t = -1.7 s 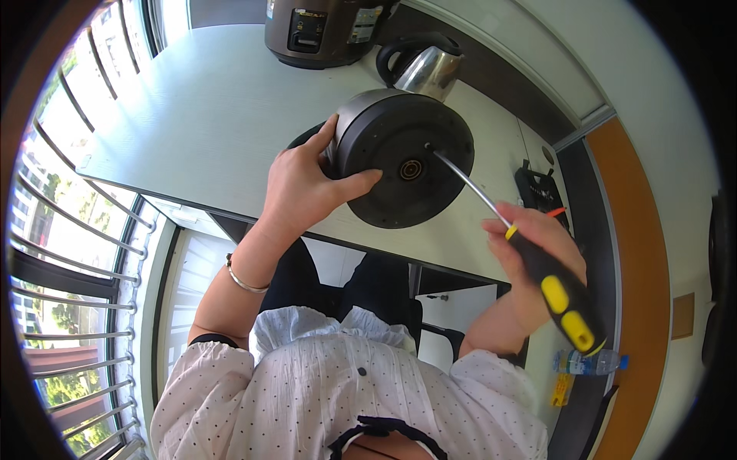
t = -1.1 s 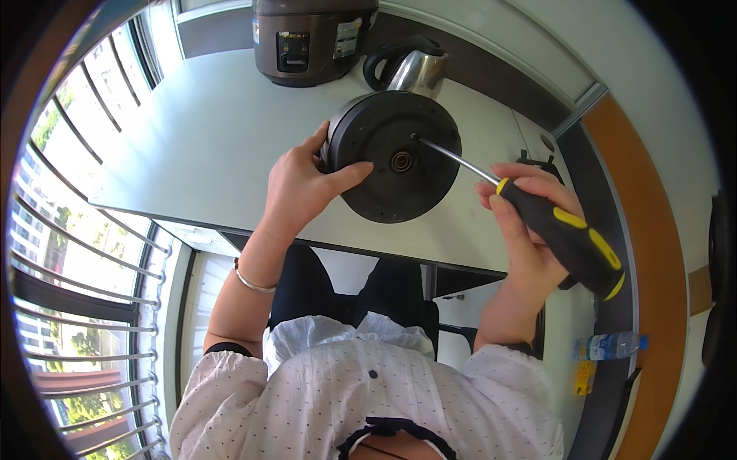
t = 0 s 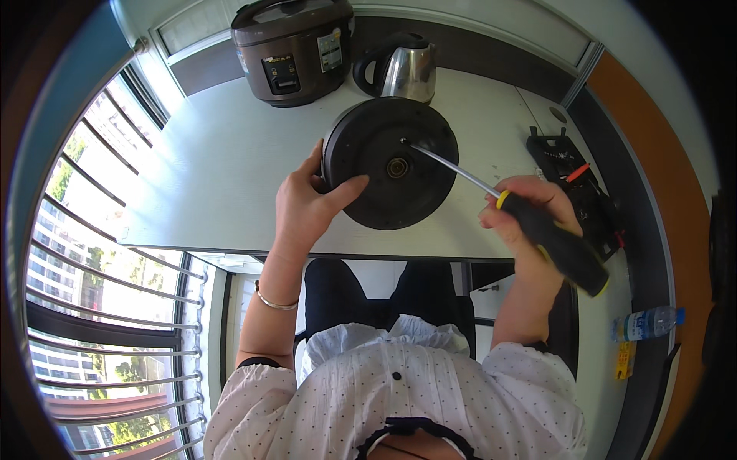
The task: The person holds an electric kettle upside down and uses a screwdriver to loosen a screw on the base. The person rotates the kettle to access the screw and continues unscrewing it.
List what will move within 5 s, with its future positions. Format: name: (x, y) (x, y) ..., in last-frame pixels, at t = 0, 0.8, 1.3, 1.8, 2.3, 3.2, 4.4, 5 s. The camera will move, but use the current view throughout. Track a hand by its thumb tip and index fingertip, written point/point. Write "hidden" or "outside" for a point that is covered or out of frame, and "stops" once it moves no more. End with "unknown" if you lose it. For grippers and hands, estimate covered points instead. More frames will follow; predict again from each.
steel electric kettle with black base: (390, 162) (389, 162) (388, 165) (384, 166) (381, 168) (379, 170) (359, 152) (374, 153)
black and yellow screwdriver: (518, 210) (488, 243) (512, 220) (508, 215) (512, 216) (510, 249) (557, 173) (522, 117)
left hand: (359, 184)/(323, 150) (356, 184)/(322, 151) (377, 197)/(327, 151) (380, 206)/(331, 159) (388, 218)/(333, 167) (358, 199)/(315, 162) (327, 169)/(316, 160) (344, 172)/(314, 152)
right hand: (483, 216)/(505, 190) (464, 257)/(468, 250) (474, 204)/(500, 202) (515, 213)/(509, 204) (531, 218)/(521, 213) (493, 248)/(504, 226) (550, 154)/(557, 137) (637, 134)/(617, 111)

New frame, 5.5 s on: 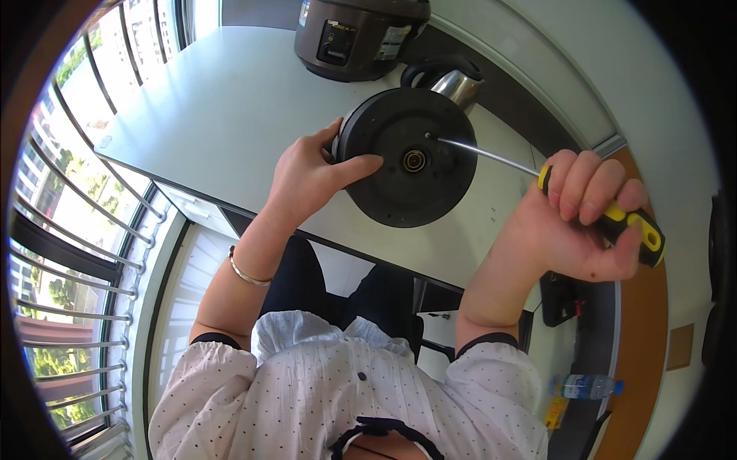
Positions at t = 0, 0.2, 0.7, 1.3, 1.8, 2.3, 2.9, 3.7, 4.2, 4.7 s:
black and yellow screwdriver: (553, 182) (551, 180) (544, 191) (550, 188) (551, 201) (549, 193) (552, 188) (558, 180) (558, 184) (545, 191)
left hand: (375, 164)/(345, 132) (375, 165)/(343, 134) (374, 166)/(342, 133) (384, 175)/(346, 133) (386, 174)/(346, 133) (379, 169)/(345, 132) (380, 171)/(347, 134) (382, 172)/(352, 136) (383, 174)/(349, 134) (380, 169)/(354, 133)
right hand: (637, 241)/(625, 204) (635, 235)/(623, 198) (617, 314)/(605, 225) (617, 252)/(637, 166) (636, 304)/(677, 227) (640, 280)/(665, 205) (630, 232)/(664, 200) (622, 191)/(653, 175) (620, 193)/(637, 166) (586, 195)/(637, 191)

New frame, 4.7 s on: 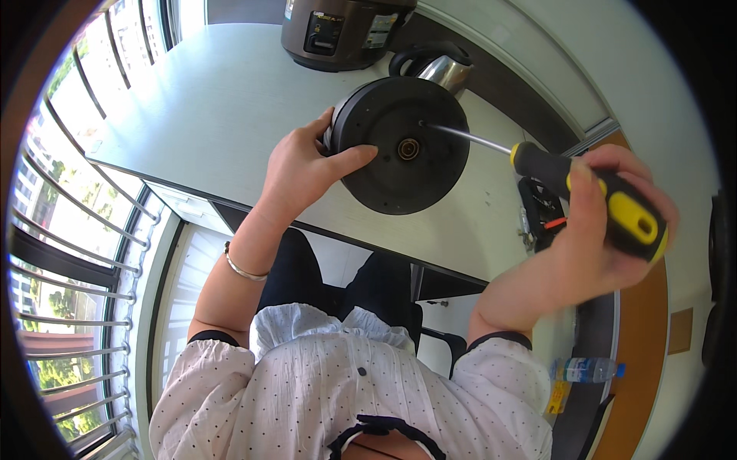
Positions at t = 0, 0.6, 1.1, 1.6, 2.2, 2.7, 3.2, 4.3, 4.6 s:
black and yellow screwdriver: (539, 166) (549, 159) (547, 160) (548, 146) (550, 147) (552, 147) (545, 162) stops
right hand: (581, 167)/(633, 163) (579, 213)/(603, 137) (561, 185)/(601, 158) (545, 164)/(574, 125) (544, 152)/(571, 118) (527, 136)/(566, 119) (504, 154)/(546, 156) (513, 155)/(541, 119) (503, 152)/(545, 142)

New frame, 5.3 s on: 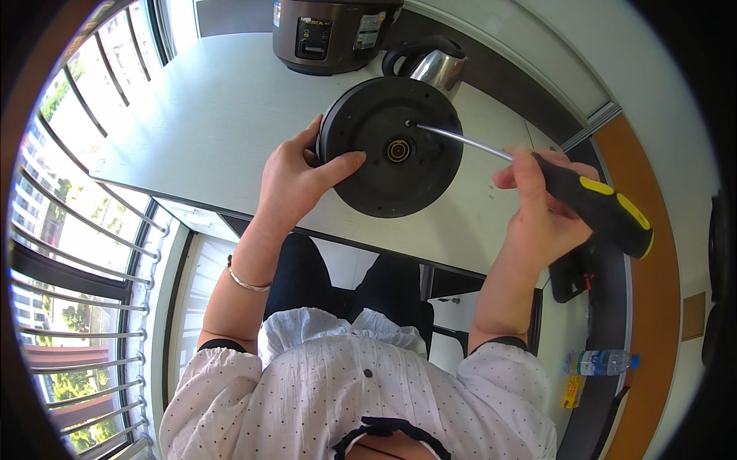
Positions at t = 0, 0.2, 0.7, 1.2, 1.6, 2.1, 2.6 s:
steel electric kettle with black base: (390, 146) (392, 146) (396, 141) (399, 139) (393, 129) (389, 129) (389, 141)
black and yellow screwdriver: (538, 170) (535, 174) (534, 162) (555, 98) (534, 69) (528, 99) (549, 173)
left hand: (358, 159)/(325, 129) (361, 159)/(328, 128) (366, 149)/(335, 125) (373, 146)/(346, 125) (365, 132)/(345, 128) (360, 133)/(338, 125) (358, 151)/(329, 125)
right hand: (505, 157)/(546, 156) (484, 167)/(529, 149) (497, 170)/(516, 144) (517, 56)/(553, 26) (527, 11)/(579, 12) (622, 94)/(664, 90) (640, 210)/(627, 203)

